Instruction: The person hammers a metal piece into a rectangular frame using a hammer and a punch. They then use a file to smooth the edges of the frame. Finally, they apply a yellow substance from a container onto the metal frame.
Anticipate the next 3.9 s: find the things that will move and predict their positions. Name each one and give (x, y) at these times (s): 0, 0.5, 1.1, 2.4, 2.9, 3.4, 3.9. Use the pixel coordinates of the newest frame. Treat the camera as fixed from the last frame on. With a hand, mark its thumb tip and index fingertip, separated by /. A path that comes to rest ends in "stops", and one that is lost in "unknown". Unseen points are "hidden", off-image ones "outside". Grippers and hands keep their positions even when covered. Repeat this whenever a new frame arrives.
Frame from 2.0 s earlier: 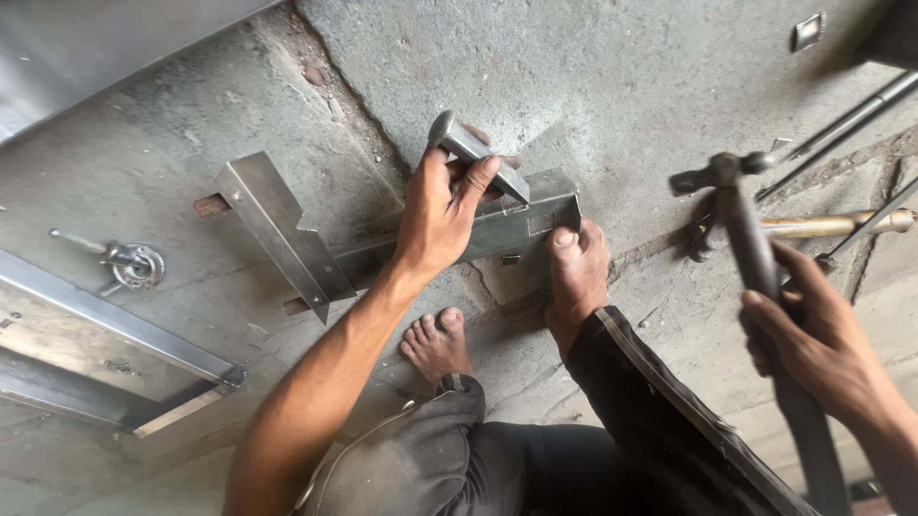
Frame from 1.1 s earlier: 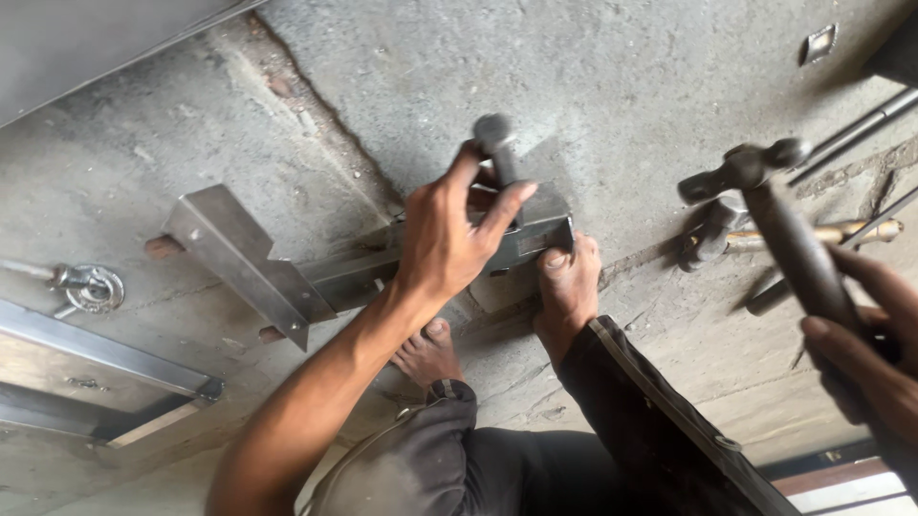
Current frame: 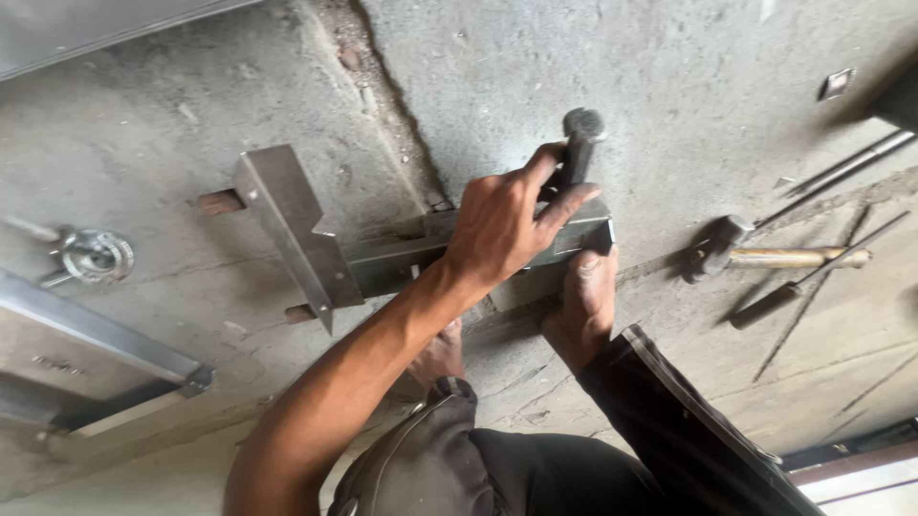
ball-peen hammer with long dark handle: (864, 93) outside (849, 42) hidden (717, 69) (763, 61) (687, 225)
steel chisel punch: (577, 161) (552, 154) (572, 149) (567, 153) (571, 149) (545, 150) (519, 138)
left hand: (585, 192)/(561, 167) (564, 173)/(547, 169) (584, 173)/(559, 159) (580, 173)/(555, 172) (579, 174)/(553, 172) (578, 181)/(549, 176) (533, 159)/(512, 144)
right hand: (590, 254)/(528, 231) (543, 272)/(557, 246) (834, 132)/(861, 100) (543, 262)/(563, 235) (588, 261)/(582, 208) (765, 157)/(772, 89) (764, 304)/(766, 252)

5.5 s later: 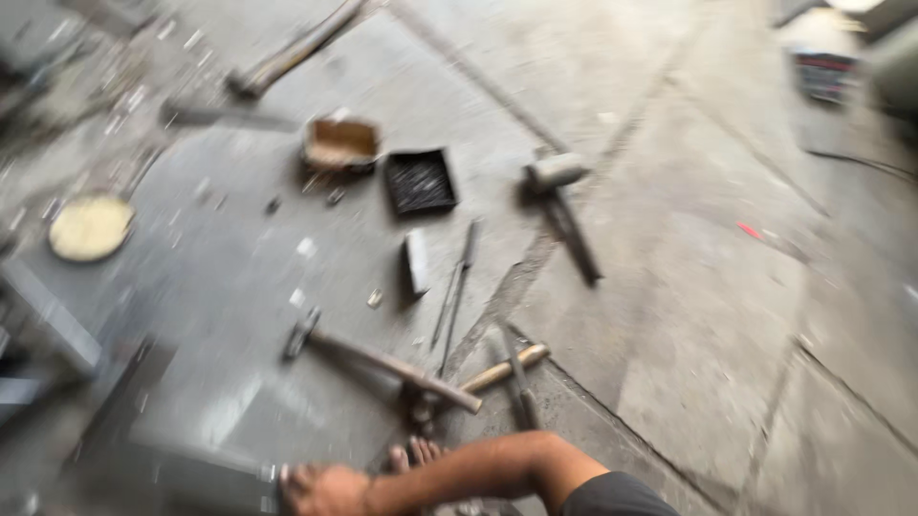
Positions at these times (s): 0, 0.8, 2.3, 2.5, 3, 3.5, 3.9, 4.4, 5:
ball-peen hammer with long dark handle: (380, 364) (380, 364) (344, 366) (363, 361) (476, 368) (398, 359) (380, 361) (382, 333) (469, 336)
steel chisel punch: hidden (82, 492) (228, 448) (229, 441) (236, 444) (190, 452) (209, 451) (221, 445) (235, 446)
T-shaped metal channel piece: (165, 473) (144, 514) (100, 495) stops
right hand: (308, 509)/(295, 478) outside/(242, 496) (395, 405)/(367, 375) (416, 410)/(386, 365) (431, 384)/(423, 367) (428, 407)/(404, 361) (421, 404)/(395, 358) (418, 393)/(393, 342) (417, 409)/(381, 355)

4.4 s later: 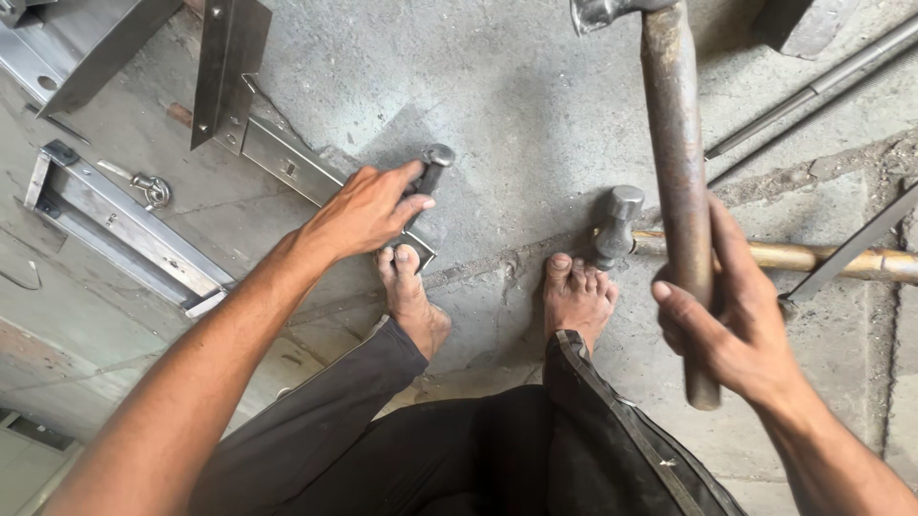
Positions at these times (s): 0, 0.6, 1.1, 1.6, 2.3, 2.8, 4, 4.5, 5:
ball-peen hammer with long dark handle: (681, 179) (822, 303) (628, 229) (613, 244) (586, 245) (605, 276) (563, 297) stops
steel chisel punch: (429, 176) (446, 185) (418, 167) (422, 183) (441, 183) (438, 195) hidden hidden hidden
T-shaped metal channel piece: (287, 162) (287, 162) (287, 162) (287, 162) (287, 162) (287, 162) (358, 166) (376, 156) (395, 147)
left hand: (429, 201)/(413, 187) (436, 208)/(427, 183) (415, 187)/(403, 181) (425, 205)/(408, 194) (434, 215)/(418, 200) (440, 217)/(431, 184) (408, 229)/(441, 212) (459, 128)/(468, 76) (508, 120)/(481, 60)
right hand: (655, 299)/(686, 203) (637, 314)/(652, 210) (628, 302)/(653, 217) (623, 325)/(637, 231) (617, 331)/(635, 234) (630, 339)/(639, 247) (660, 294)/(685, 242) unknown

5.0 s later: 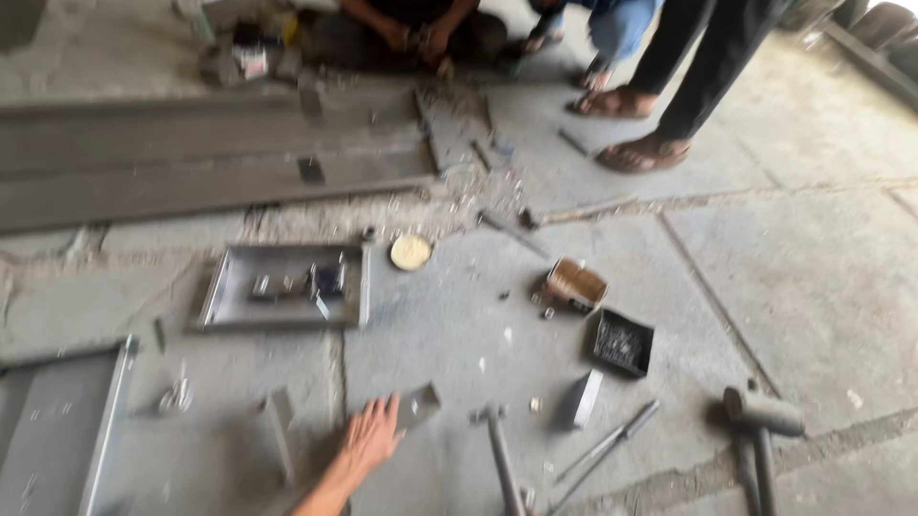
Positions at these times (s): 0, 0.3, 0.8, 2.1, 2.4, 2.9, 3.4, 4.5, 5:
ball-peen hammer with long dark handle: (503, 470) (479, 454) (436, 469) (485, 460) (477, 465) (493, 468) (509, 503) (560, 502) (560, 502)
T-shaped metal channel piece: (337, 434) (337, 456) (343, 486) (354, 456) (363, 442) (370, 440) (369, 445) (288, 437) (272, 500)
dark rectangular steel block: hidden hidden hidden hidden hidden hidden hidden outside (413, 505)
left hand: (401, 435)/(391, 394) (412, 453)/(398, 411) (425, 478)/(409, 435) (398, 502)/(415, 480) (400, 498)/(415, 476) (399, 501)/(413, 481) (395, 504)/(412, 483) (350, 471)/(367, 451) (334, 493)/(344, 453)
right hand: (509, 511)/(518, 483) outside/(528, 485) outside/(494, 477) (522, 497)/(518, 471) (512, 504)/(499, 474) (511, 511)/(497, 478) outside/(495, 500) outside/(473, 500) outside/(434, 485)

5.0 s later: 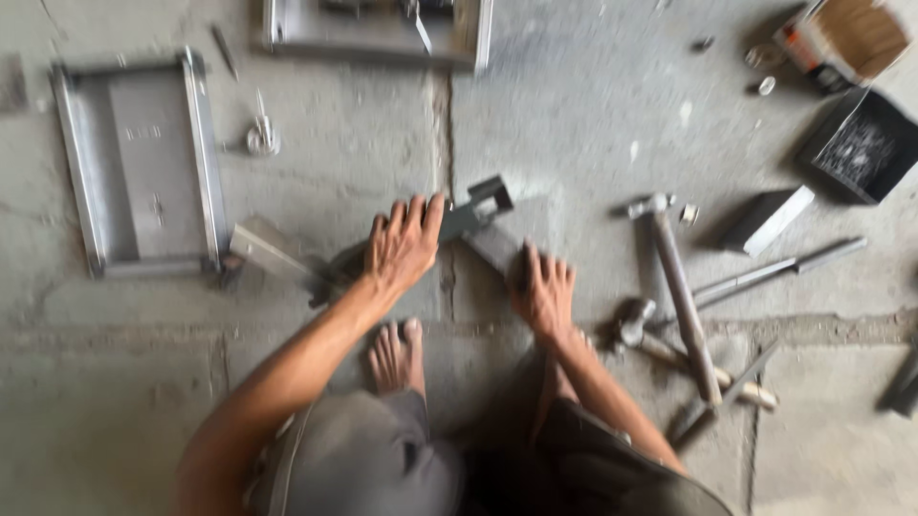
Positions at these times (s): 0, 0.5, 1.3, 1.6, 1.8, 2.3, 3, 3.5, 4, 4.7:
ball-peen hammer with long dark handle: (680, 294) (680, 294) (578, 248) (634, 282) (697, 300) (721, 316) stops
T-shaped metal channel piece: (366, 255) (403, 258) (432, 265) (423, 260) (407, 243) (383, 222) (431, 195) (418, 218) (368, 259) (372, 281)
flat file with handle: (729, 393) (729, 393) (729, 393) (729, 393) (729, 393) (729, 393) outside (569, 265) (489, 258) (485, 246)
dark rectangular steel block: (502, 251) (529, 228) stops
left hand: (423, 231)/(436, 193) (455, 247)/(475, 188) (474, 235)/(490, 182) (474, 232)/(494, 178) (475, 211)/(491, 181) (431, 220)/(419, 187) (427, 214)/(412, 187) (423, 233)/(415, 200) (425, 226)/(404, 212) (422, 230)/(403, 213)
right hand: (510, 278)/(530, 238) (606, 249)/(618, 224) (568, 253)/(580, 212) (622, 273)/(640, 243) (677, 274)/(681, 259) (639, 330)/(644, 313) (591, 348)/(605, 327) (588, 337)/(591, 302) (512, 319)/(515, 277) (488, 281)/(492, 254)

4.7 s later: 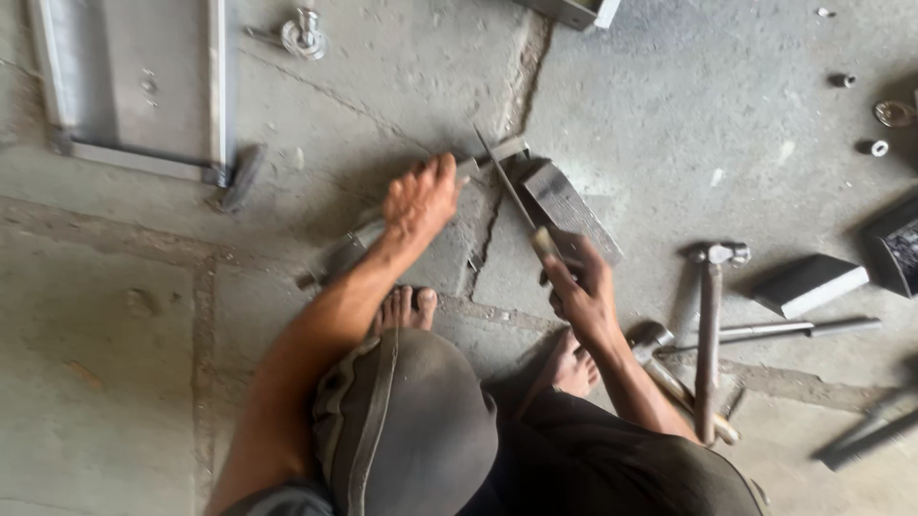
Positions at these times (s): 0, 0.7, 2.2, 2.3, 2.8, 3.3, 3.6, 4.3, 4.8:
T-shaped metal channel piece: (394, 218) (394, 219) (387, 201) (385, 204) (381, 201) (386, 195) (401, 195) (334, 188) (313, 216)
flat file with handle: (524, 209) (550, 164) (566, 233) (570, 240) (546, 182) (633, 298) (723, 400) hidden hidden
dark rectangular steel block: (569, 209) (569, 209) (569, 209) (569, 209) (569, 209) (569, 209) (569, 209) (671, 145) outside
left hand: (462, 176)/(444, 151) (468, 185)/(446, 161) (460, 173)/(435, 155) (464, 174)/(439, 158) (464, 173)/(440, 154) (467, 171)/(440, 152) (463, 177)/(441, 152) (360, 205)/(335, 173) (350, 205)/(331, 182)
right hand: (542, 246)/(547, 219) (541, 211)/(537, 201) (553, 273)/(562, 251) (559, 293)/(574, 266) (532, 243)/(531, 214) (593, 337)/(603, 307) (674, 420)/(705, 411) (664, 174)/(681, 134) (611, 33)/outside

